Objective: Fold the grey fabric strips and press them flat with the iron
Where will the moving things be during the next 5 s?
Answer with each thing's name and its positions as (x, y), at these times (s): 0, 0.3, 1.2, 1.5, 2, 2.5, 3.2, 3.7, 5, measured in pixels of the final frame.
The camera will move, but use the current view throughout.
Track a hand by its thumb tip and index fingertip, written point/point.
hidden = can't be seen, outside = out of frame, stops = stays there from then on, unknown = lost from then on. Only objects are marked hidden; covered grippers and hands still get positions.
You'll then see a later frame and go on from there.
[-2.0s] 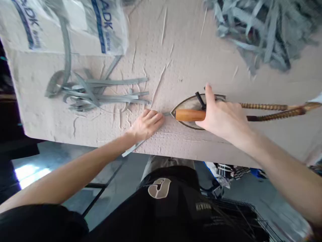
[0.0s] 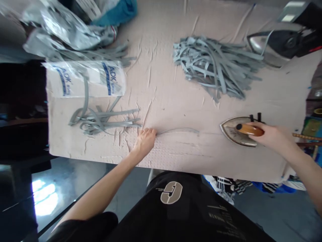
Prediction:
grey fabric strip: (170, 131) (167, 138) (241, 239) (205, 241) (160, 232) outside (177, 235) (197, 186) (175, 131)
left hand: (154, 136)/(155, 137) (166, 149)/(163, 153) outside/(220, 225) unknown
right hand: (249, 131)/(248, 125) (224, 150)/(222, 154) unknown

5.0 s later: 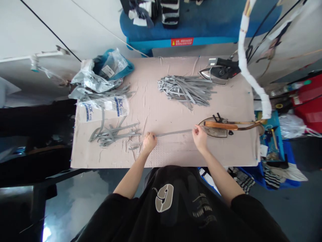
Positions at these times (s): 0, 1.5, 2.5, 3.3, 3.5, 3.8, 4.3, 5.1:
steam iron with wooden handle: (214, 128) (175, 133) (162, 135) (215, 131) (217, 130) (220, 133) stops
grey fabric strip: (166, 134) (159, 136) (151, 138) (162, 135) (163, 134) (166, 135) (162, 159) (145, 183)
left hand: (154, 137)/(155, 136) (152, 138)/(154, 136) (150, 138)/(151, 140) (149, 137)/(149, 137) (159, 135)/(159, 131) (163, 138)/(165, 138) (158, 166)/(157, 167) (119, 184)/(125, 180)
right hand: (194, 128)/(195, 126) (174, 136)/(179, 118) (159, 138)/(164, 124) (218, 130)/(217, 123) (217, 130)/(218, 121) (199, 131)/(197, 125) (163, 162)/(171, 163) (171, 192)/(177, 197)

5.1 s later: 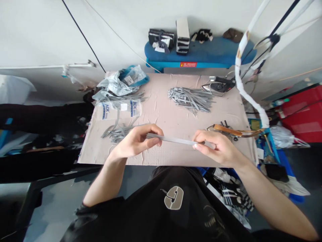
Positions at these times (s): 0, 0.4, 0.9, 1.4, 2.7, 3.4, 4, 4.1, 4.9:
grey fabric strip: (176, 141) (173, 137) (175, 135) (175, 138) (155, 119) (190, 129) hidden hidden hidden
left hand: (159, 139)/(161, 140) (154, 135)/(157, 129) (168, 125)/(166, 129) (169, 132)/(173, 134) (124, 97)/(122, 102) (191, 124)/(192, 125) (167, 104)/(166, 103) (159, 113)/(159, 113) (139, 138)/(139, 136)
right hand: (195, 146)/(199, 151) (195, 148)/(196, 152) (184, 152)/(181, 154) (175, 149)/(178, 156) (184, 145)/(188, 151) (177, 134)/(175, 138) (213, 98)/(213, 93) (215, 103)/(213, 99) (196, 139)/(193, 139)

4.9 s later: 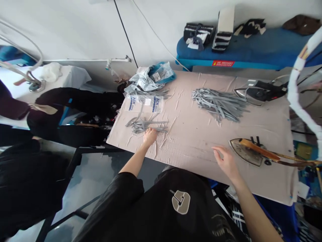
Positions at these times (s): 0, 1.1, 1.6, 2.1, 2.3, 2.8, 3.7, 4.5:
steam iron with wooden handle: (247, 151) (247, 151) (247, 151) (247, 151) (247, 151) (247, 151) (247, 151) (229, 149)
grey fabric strip: (157, 130) (181, 160) (180, 164) (181, 157) (182, 156) (180, 156) (188, 139) (188, 140)
left hand: (156, 133)/(157, 131) (152, 155)/(151, 157) (145, 155)/(148, 154) (144, 151)/(144, 147) (147, 148)/(150, 141) (160, 149)/(158, 150) (179, 138)/(179, 137) (180, 138)/(179, 137)
right hand: (214, 150)/(211, 149) (228, 169)/(220, 175) (249, 185)/(234, 186) (240, 177)/(228, 179) (236, 177)/(229, 181) (211, 169)/(210, 175) (233, 142)/(232, 141) (227, 151)/(240, 139)

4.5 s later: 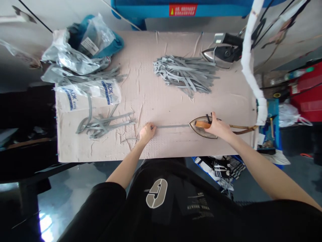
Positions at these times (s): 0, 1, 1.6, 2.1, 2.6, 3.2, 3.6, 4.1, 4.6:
steam iron with wooden handle: (204, 126) (182, 128) (164, 129) (193, 127) (204, 126) (217, 125) stops
grey fabric strip: (164, 126) (157, 129) (148, 131) (159, 127) (163, 127) (173, 144) (168, 158) (176, 120) (234, 129)
left hand: (154, 128)/(154, 127) (148, 130)/(150, 131) (147, 130)/(149, 130) (147, 130)/(149, 130) (147, 130)/(149, 131) (163, 145)/(168, 145) (159, 153)/(159, 152) (153, 114)/(151, 112) (197, 137)/(196, 127)
right hand: (203, 128)/(214, 112) (179, 130)/(187, 112) (160, 129)/(164, 120) (188, 129)/(191, 121) unknown

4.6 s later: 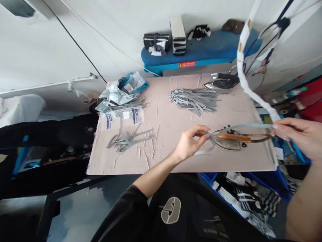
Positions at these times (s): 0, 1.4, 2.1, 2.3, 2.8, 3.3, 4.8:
steam iron with wooden handle: (227, 139) (227, 139) (227, 139) (227, 139) (208, 149) (203, 149) (187, 148)
grey fabric strip: (234, 127) (160, 145) (160, 146) (160, 146) (159, 147) (158, 147) (153, 140)
left hand: (208, 136)/(207, 130) (185, 144)/(184, 145) (186, 144)/(184, 143) (186, 144)/(184, 143) (187, 144)/(184, 143) (183, 143)/(183, 143) (161, 148)/(162, 148)

